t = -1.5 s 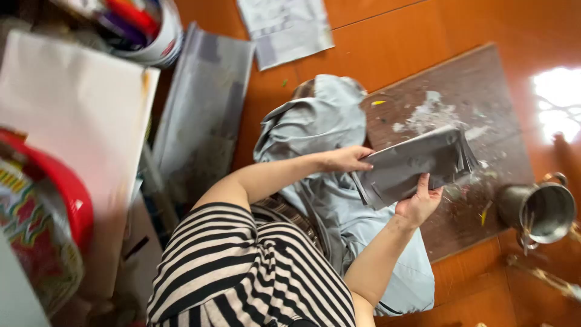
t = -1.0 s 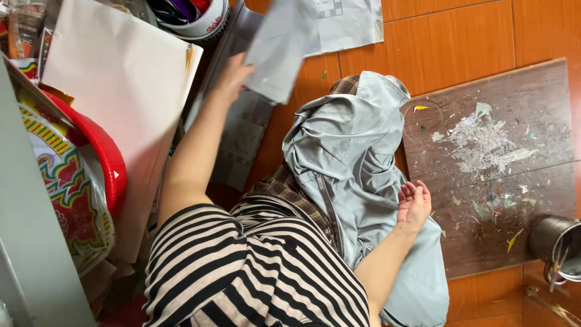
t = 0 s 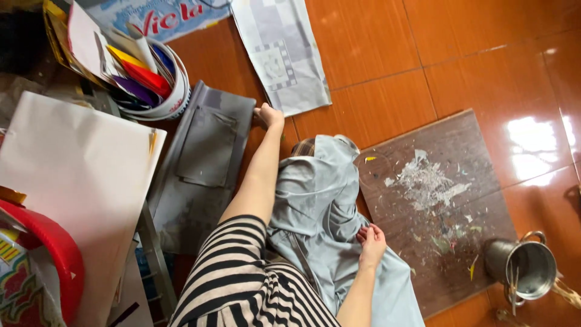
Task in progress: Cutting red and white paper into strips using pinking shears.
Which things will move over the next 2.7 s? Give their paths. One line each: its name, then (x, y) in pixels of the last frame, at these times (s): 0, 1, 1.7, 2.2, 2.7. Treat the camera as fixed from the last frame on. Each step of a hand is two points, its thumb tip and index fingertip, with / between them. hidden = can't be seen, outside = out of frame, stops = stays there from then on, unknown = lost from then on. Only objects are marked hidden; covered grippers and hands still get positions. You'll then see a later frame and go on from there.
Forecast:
light grey patterned paper sheets: (281, 53) (329, 73) stops
left hand: (273, 108)/(267, 106) (367, 158)/(371, 156) (322, 322)/outside outside outside
right hand: (372, 226)/(371, 222) (270, 240)/(281, 218) outside outside outside

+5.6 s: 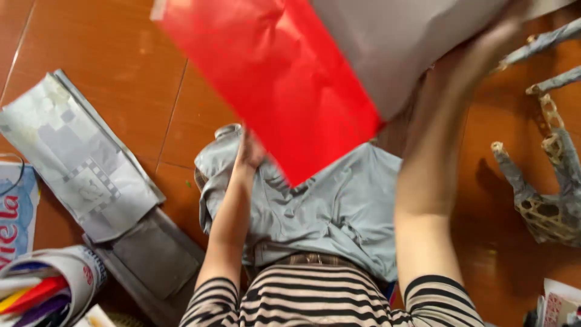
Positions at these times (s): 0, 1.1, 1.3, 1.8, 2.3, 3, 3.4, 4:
stack of glossy red and white paper: (331, 73) (276, 44) (263, 62) (248, 64) (238, 71) (256, 63) (257, 62) (251, 61)
left hand: (252, 119)/(268, 107) (270, 117)/(270, 108) (258, 115)/(260, 107) (260, 118)/(253, 107) (260, 122)/(252, 109) (255, 117)/(254, 109) stops
right hand: (490, 8)/outside (330, 136)/(315, 128) (364, 219)/(325, 210) (366, 245)/(336, 255) (282, 151)/(289, 144) (283, 146)/(281, 143) (283, 141)/(288, 139) (280, 141)/(284, 135)

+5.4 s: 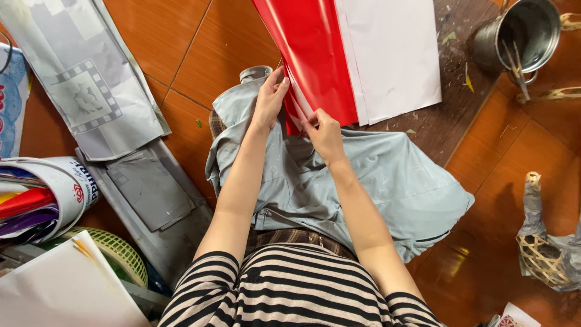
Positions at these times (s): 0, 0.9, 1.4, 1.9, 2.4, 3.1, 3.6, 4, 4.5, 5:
stack of glossy red and white paper: (350, 59) (328, 63) (317, 64) (317, 79) (294, 61) (361, 59) (362, 56) (354, 59) (359, 59) (350, 78)
folded white-backed paper sheet: hidden (411, 50) (418, 62) (440, 68) (400, 79) (173, 83) (144, 115) (138, 109) stops
left hand: (286, 78)/(287, 65) (299, 102)/(296, 79) (366, 121)/(356, 109) (389, 113)/(388, 107) (324, 114)/(330, 105) (148, 145)/(140, 126) (147, 163)/(122, 159) (274, 90)/(262, 74) (282, 89)/(277, 78) (281, 87)/(276, 71)
right hand: (302, 120)/(309, 123) (433, 113)/(432, 114) (434, 114)/(435, 112) (426, 123)/(458, 111) (443, 123)/(443, 116) (430, 120)/(439, 112) (426, 129)/(444, 113) (427, 135)/(447, 116) (383, 157)/(380, 145) outside

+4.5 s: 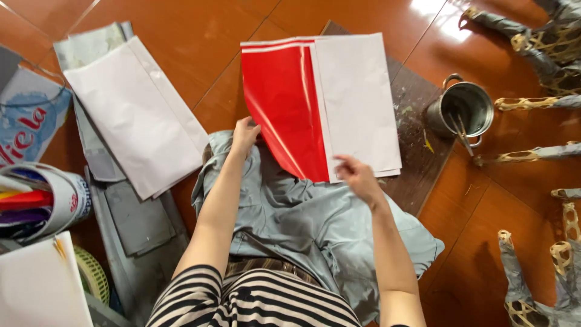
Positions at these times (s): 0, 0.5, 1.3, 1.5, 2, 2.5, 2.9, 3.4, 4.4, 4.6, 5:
stack of glossy red and white paper: (322, 107) (314, 120) (307, 114) (307, 112) (303, 100) (312, 109) (314, 112) (318, 112) (314, 110) (317, 104) (343, 73)
left hand: (259, 127)/(256, 119) (258, 125)/(255, 113) (255, 121)/(254, 109) (255, 122)/(254, 110) (257, 127)/(256, 115) (256, 129)/(251, 113) (260, 129)/(250, 115) (262, 127)/(250, 115) (258, 112)/(252, 107) (260, 102)/(263, 95) (256, 34)/(261, 22)
right hand: (338, 175)/(334, 165) (338, 295)/(309, 286) (273, 156)/(279, 157) (270, 156)/(270, 143) (270, 154)/(272, 154) (262, 167)/(261, 159) (303, 165)/(307, 155) (319, 155)/(337, 135) (324, 144)/(331, 130) (333, 137)/(334, 131) (423, 105)/(424, 101)

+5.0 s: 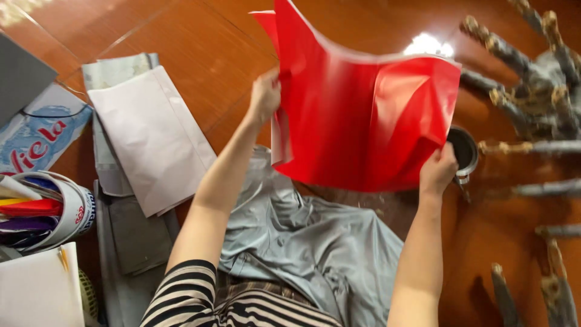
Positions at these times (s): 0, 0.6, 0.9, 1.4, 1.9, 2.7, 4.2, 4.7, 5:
stack of glossy red and white paper: (359, 118) (384, 118) (357, 127) (378, 148) (428, 109) (368, 146) (406, 228) outside outside
left hand: (280, 82)/(286, 72) (267, 142)/(270, 133) (282, 142)/(285, 134) (278, 119)/(283, 106) (264, 124)/(260, 111) (299, 148)/(299, 143) (262, 228)/(264, 226) (254, 291)/(272, 279) (259, 292)/(276, 282)
right hand: (437, 151)/(437, 147) (386, 200)/(396, 192) (383, 194)/(385, 188) (429, 182)/(434, 176) (428, 213)/(441, 212) (366, 157)/(365, 157) (370, 218)/(399, 210) outside outside

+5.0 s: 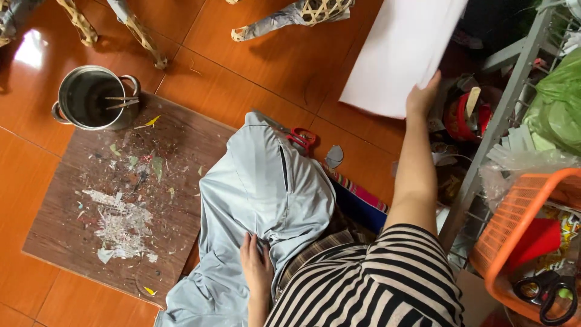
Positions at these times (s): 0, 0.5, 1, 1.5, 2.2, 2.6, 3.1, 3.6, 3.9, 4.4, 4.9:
stack of glossy red and white paper: (404, 55) (416, 70) (416, 70) (416, 70) (416, 70) (416, 70) (416, 70) (416, 70) hidden hidden hidden
small knife: hidden hidden hidden hidden hidden hidden hidden hidden (274, 55) (197, 123) (185, 95)
left hand: (264, 247)/(251, 235) (297, 273)/(344, 283) (365, 273)/(428, 313) (348, 260)/(407, 299) (227, 208)/(225, 205) (213, 228)/(220, 229) (242, 209)/(244, 213) (248, 209)/(247, 211) (326, 199)/(314, 182) (250, 257)/(245, 254) (229, 310)/(230, 311)
right hand: (416, 86)/(438, 67) (319, 130)/(319, 117) (318, 138)/(319, 124) (317, 135)/(317, 122) (337, 96)/(341, 79) outside (559, 91)/outside (443, 35)/(446, 19) (285, 58)/(278, 49) (203, 124)/(191, 121) (199, 93)/(190, 90)

